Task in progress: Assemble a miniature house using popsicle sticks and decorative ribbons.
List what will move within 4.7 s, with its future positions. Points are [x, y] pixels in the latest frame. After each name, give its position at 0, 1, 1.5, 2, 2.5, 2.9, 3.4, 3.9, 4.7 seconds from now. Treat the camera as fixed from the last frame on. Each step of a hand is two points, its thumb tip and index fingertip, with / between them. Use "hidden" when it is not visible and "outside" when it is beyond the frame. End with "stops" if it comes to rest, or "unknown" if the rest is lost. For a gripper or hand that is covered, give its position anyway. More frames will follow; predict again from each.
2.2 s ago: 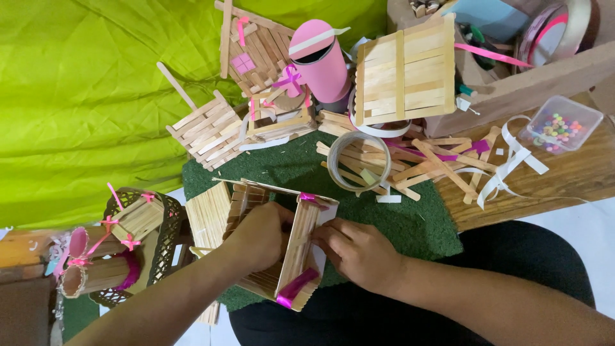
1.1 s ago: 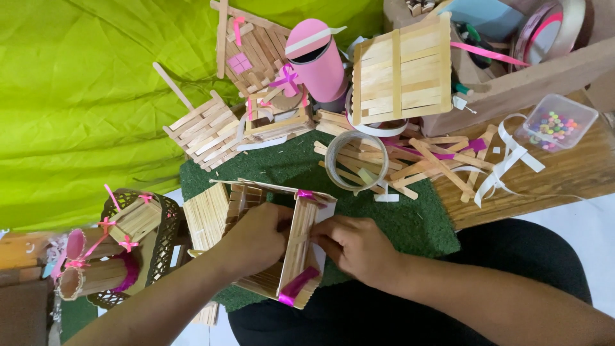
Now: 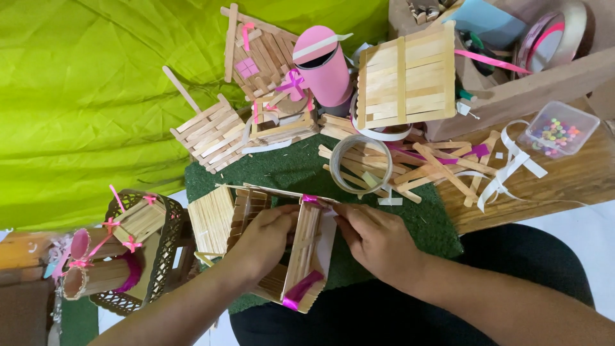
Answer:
popsicle-stick house frame with magenta ribbon trim: [283, 246] [285, 248] [282, 249] [285, 249] [284, 247] [283, 247] [276, 247] [269, 244] [262, 246]
left hand: [287, 211]/[309, 211] [320, 237]/[310, 244] [314, 221]/[301, 244] [306, 209]/[290, 236] [307, 208]/[293, 233] [309, 214]/[289, 243] [233, 326]/[221, 324] [249, 272]/[257, 294] [252, 273]/[255, 253]
right hand: [339, 220]/[332, 204] [338, 223]/[324, 199] [335, 223]/[325, 203] [335, 225]/[326, 202] [336, 224]/[328, 209] [337, 222]/[331, 212] [337, 215]/[335, 197] [324, 222]/[304, 198] [306, 212]/[304, 199]

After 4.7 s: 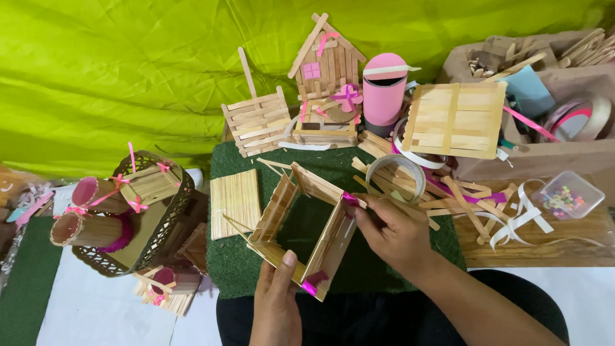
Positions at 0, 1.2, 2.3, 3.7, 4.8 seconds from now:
popsicle-stick house frame with magenta ribbon trim: [302, 229] [285, 210] [293, 174] [297, 178] [297, 181]
left hand: [288, 250]/[283, 237] [271, 252]/[250, 227] [270, 204]/[241, 173] [277, 227]/[252, 199] [271, 224]/[255, 212]
right hand: [354, 207]/[355, 195] [352, 217]/[358, 209] [337, 205]/[348, 205] [346, 205]/[350, 219] [341, 208]/[348, 219]

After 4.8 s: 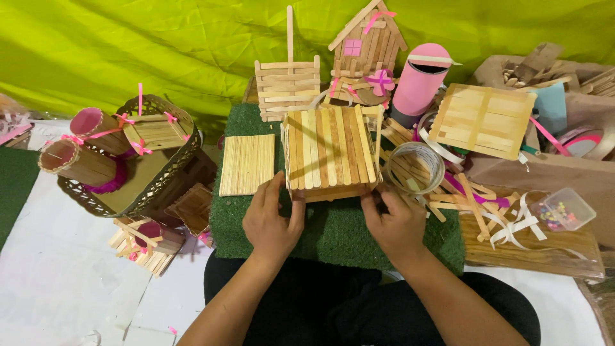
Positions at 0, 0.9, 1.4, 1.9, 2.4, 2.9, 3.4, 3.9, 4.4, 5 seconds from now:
popsicle-stick house frame with magenta ribbon trim: [331, 154] [322, 154] [303, 174] [326, 171] [340, 169] [341, 171] [336, 158] [348, 158] stops
left hand: [297, 191]/[284, 176] [287, 189]/[290, 191] [263, 200]/[275, 194] [279, 173]/[286, 158] [311, 159]/[303, 126] [330, 229]/[317, 203] [298, 195]/[299, 192] [301, 191]/[290, 172] [350, 202]/[350, 186] [350, 194]/[348, 188]
right hand: [367, 187]/[371, 199] [352, 204]/[364, 194] [387, 196]/[386, 186] [384, 199]/[395, 177] [393, 198]/[397, 187] [386, 199]/[382, 191] [364, 210]/[362, 208] [356, 210]/[363, 209] [358, 211]/[365, 206] [358, 212]/[360, 210]

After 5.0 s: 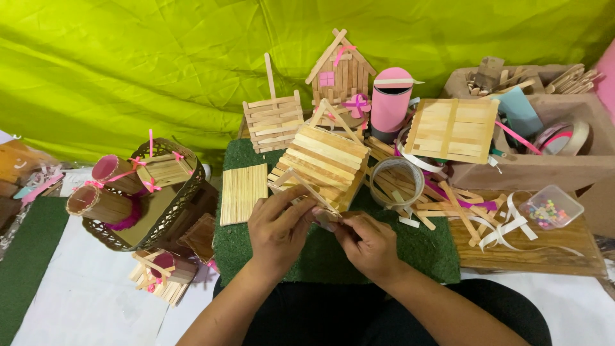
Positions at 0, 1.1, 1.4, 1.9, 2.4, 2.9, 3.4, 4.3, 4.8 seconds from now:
popsicle-stick house frame with magenta ribbon trim: [319, 173] [315, 175] [312, 179] [306, 183] [305, 182] [308, 183] [308, 182] [307, 186] [312, 185]
left hand: [319, 205]/[316, 200] [317, 208]/[313, 202] [312, 214]/[310, 207] [304, 223]/[302, 215] [303, 224]/[298, 217] [305, 225]/[301, 217] [306, 226]/[300, 216] [334, 243]/[243, 206] [338, 231]/[257, 193]
right hand: [335, 221]/[335, 219] [322, 217]/[326, 212] [320, 222]/[324, 221] [317, 232]/[319, 230] [315, 234]/[320, 230] [316, 233]/[320, 215] [318, 234]/[323, 211] [343, 236]/[337, 217] [360, 175]/[358, 171]

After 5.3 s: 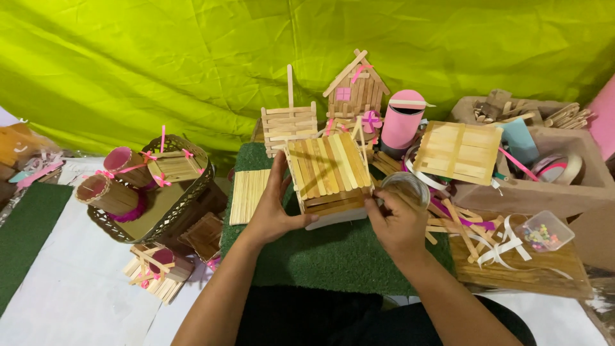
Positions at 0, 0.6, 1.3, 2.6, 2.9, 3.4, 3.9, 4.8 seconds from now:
left hand: [319, 223]/[276, 152] [334, 242]/[283, 185] [328, 231]/[297, 192] [317, 231]/[293, 204] [318, 233]/[297, 210] [294, 222]/[299, 212] [302, 210]/[307, 219] [300, 212]/[302, 223]
right hand: [368, 192]/[371, 194] [371, 226]/[369, 221] [374, 226]/[383, 213] [360, 227]/[368, 214] [362, 228]/[369, 213] [372, 235]/[383, 222] [373, 215]/[382, 240] [369, 215]/[371, 230]

